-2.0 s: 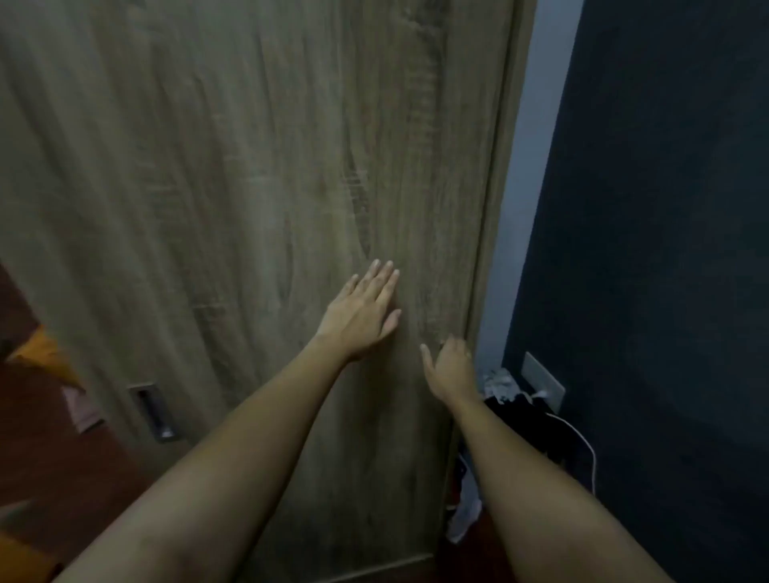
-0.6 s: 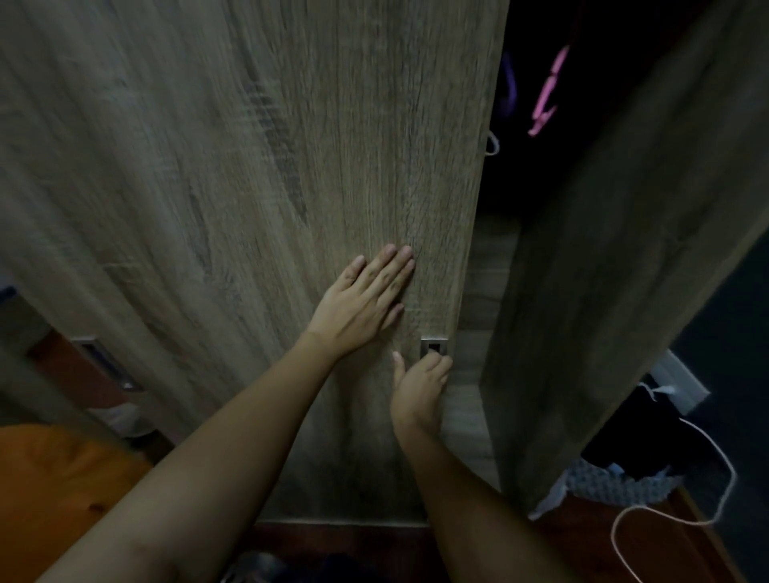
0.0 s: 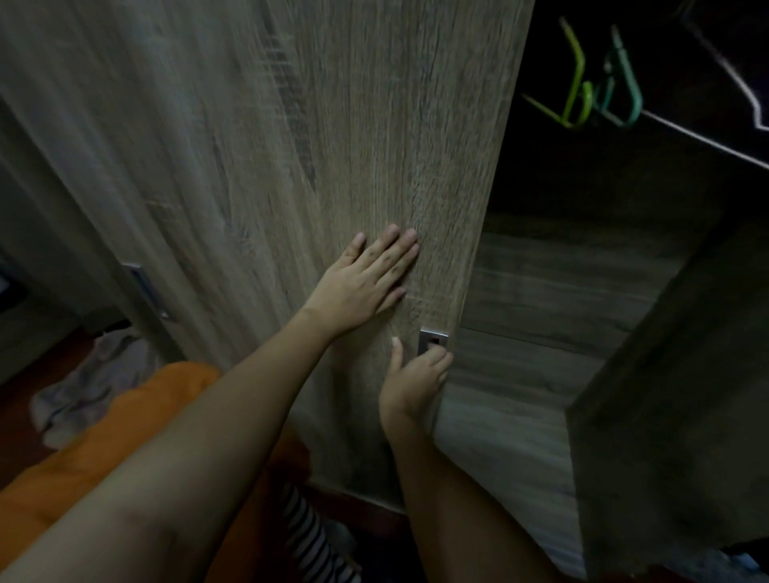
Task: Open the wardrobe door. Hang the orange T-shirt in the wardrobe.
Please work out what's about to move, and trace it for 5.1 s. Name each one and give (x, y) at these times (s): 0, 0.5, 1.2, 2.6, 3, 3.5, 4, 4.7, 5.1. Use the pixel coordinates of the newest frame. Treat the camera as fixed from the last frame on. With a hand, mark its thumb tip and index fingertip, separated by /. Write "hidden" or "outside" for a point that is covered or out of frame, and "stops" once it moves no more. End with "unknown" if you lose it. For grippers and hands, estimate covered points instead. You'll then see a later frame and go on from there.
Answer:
wooden sliding wardrobe door: (294, 204) (253, 208) (220, 213) stops
orange T-shirt: (120, 445) (120, 445) (120, 445) outside outside hidden hidden outside outside
left hand: (406, 284)/(414, 241) (357, 272)/(364, 229) (159, 478)/(122, 443) (54, 418)/(31, 429) outside outside (114, 546)/outside (677, 54)/(631, 114) (597, 27)/(566, 62)
right hand: (390, 337)/(420, 348) (352, 329)/(382, 340) (238, 353)/(247, 344) (45, 386)/(44, 381) (49, 363)/(81, 379) (166, 410)/(157, 439) outside outside outside

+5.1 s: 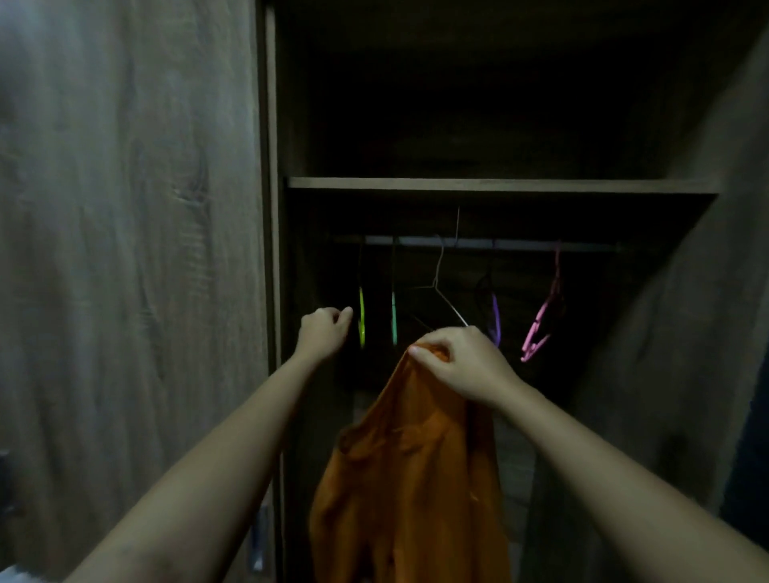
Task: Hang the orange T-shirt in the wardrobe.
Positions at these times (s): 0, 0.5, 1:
orange T-shirt: (415, 493) (456, 449) (447, 459)
left hand: (351, 307)/(349, 318) (368, 285)/(371, 286) (349, 272)/(349, 274)
right hand: (413, 350)/(406, 350) (440, 384)/(436, 389) (428, 381)/(421, 381)

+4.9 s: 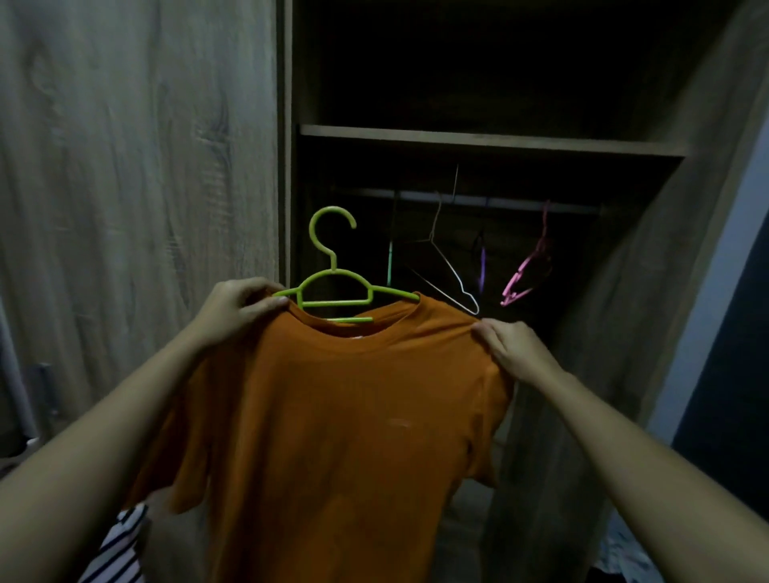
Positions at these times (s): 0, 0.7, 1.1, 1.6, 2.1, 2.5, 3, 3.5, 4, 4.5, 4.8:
orange T-shirt: (348, 457) (344, 460) (326, 438) (352, 451) (346, 450) (363, 444) (376, 436) (390, 451) (344, 487) (311, 418) (337, 387)
lime green plastic hanger: (334, 295) (354, 304) (324, 278) (354, 291) (353, 293) (381, 289) (396, 283) (402, 298) (386, 337) (338, 282) (346, 242)
left hand: (282, 300)/(289, 291) (295, 305)/(299, 293) (267, 282)/(269, 271) (303, 298)/(296, 289) (305, 298)/(297, 288) (290, 301)/(299, 302) (286, 321)/(277, 317) (295, 329)/(300, 303) (339, 356)/(325, 368) (327, 297)/(325, 312) (353, 267)/(353, 273)
right hand: (475, 323)/(473, 343) (446, 301)/(438, 336) (466, 334)/(463, 333) (435, 300)/(435, 310) (438, 302)/(434, 307) (450, 299)/(444, 303) (459, 290)/(452, 295) (465, 301)/(459, 308) (425, 325)/(415, 332) (375, 270)/(396, 250) (408, 279)/(410, 250)

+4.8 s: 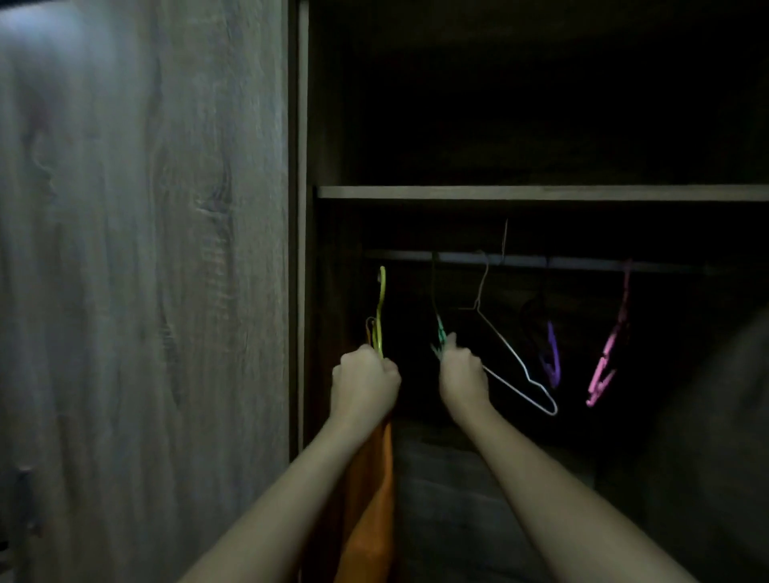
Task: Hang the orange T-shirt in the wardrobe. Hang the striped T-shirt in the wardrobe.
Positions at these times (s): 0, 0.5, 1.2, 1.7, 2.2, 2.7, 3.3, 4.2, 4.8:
orange T-shirt: (367, 505) (419, 399) (411, 454) (416, 479) stops
lime green plastic hanger: (379, 334) (393, 265) (395, 297) (379, 307) stops
mint green plastic hanger: (441, 334) (450, 338) (452, 343) stops
left hand: (386, 359)/(386, 365) (408, 292)/(407, 296) (414, 313)/(401, 329) (334, 487)/(320, 476) outside outside outside outside outside
right hand: (457, 366)/(457, 327) (458, 353)/(459, 317) (465, 374)/(466, 334) (414, 464)/(408, 417) outside outside outside outside outside

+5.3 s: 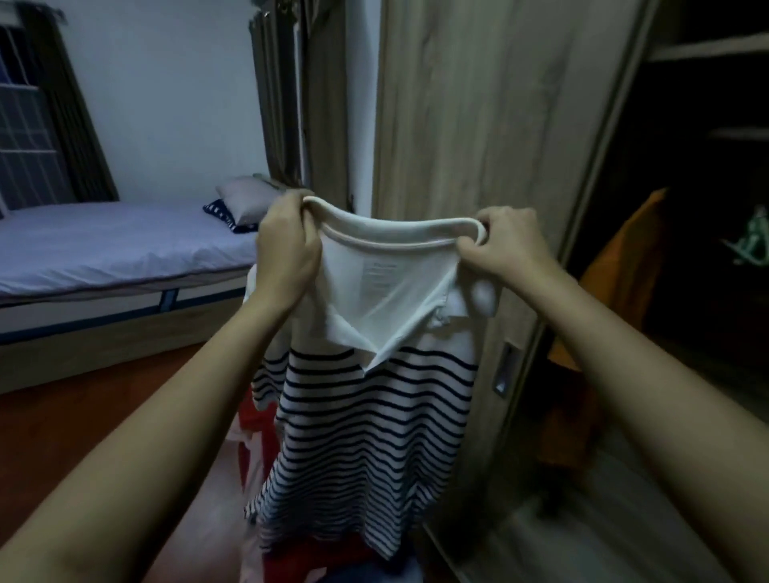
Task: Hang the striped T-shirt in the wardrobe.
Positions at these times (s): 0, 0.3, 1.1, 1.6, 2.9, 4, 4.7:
white and navy striped T-shirt: (367, 391) (523, 517) (764, 459) outside (688, 434) (736, 417) (731, 449)
mint green plastic hanger: (751, 238) (751, 238) (751, 238) (755, 237) (613, 248) (690, 271) outside
left hand: (315, 217)/(320, 219) (426, 247)/(410, 258) (679, 253)/(631, 281) (757, 194)/(743, 227) (575, 232)/(577, 232) (659, 274)/(653, 256) (595, 302)/(591, 303)
right hand: (469, 246)/(484, 256) (608, 306)/(598, 303) outside outside outside (729, 243)/(740, 225) outside

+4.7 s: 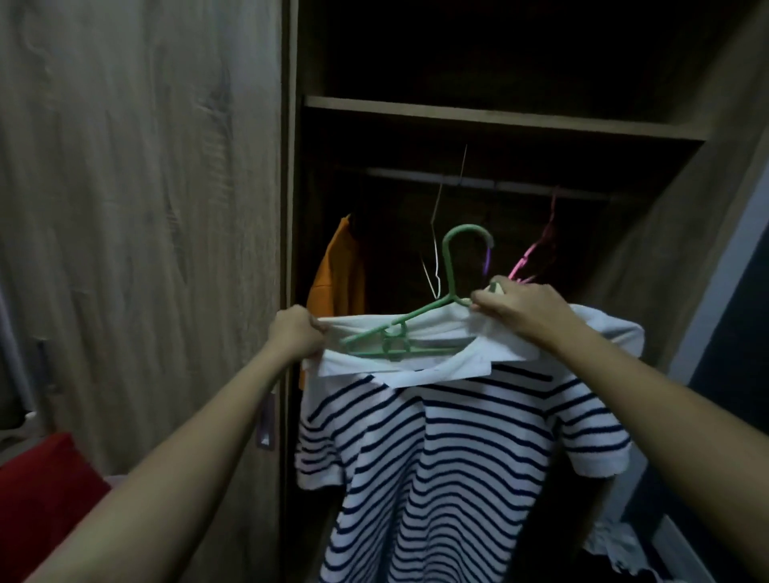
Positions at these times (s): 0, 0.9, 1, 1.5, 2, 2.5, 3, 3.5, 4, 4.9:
white and navy striped T-shirt: (439, 445) (405, 434) (386, 425) (381, 424) (392, 425) (407, 417) (394, 414) (417, 429) (435, 437) (417, 445)
mint green plastic hanger: (451, 315) (422, 272) (409, 254) (405, 267) (410, 266) (427, 257) (401, 242) (429, 254) (445, 260) (408, 310)
left hand: (321, 332)/(318, 332) (352, 268)/(333, 270) (339, 253)/(322, 253) (333, 262)/(329, 256) (351, 256)/(350, 269) (329, 263)/(305, 277) (306, 253)/(282, 272) (284, 312)/(278, 312) (277, 325)/(296, 301) (376, 310)/(362, 313)
right hand: (476, 307)/(475, 295) (456, 266)/(455, 240) (488, 268)/(482, 252) (497, 282)/(489, 293) (486, 280)/(489, 291) (508, 292)/(509, 284) (496, 293)/(518, 246) (483, 248)/(485, 253) (498, 259)/(506, 251) (443, 285)/(447, 268)

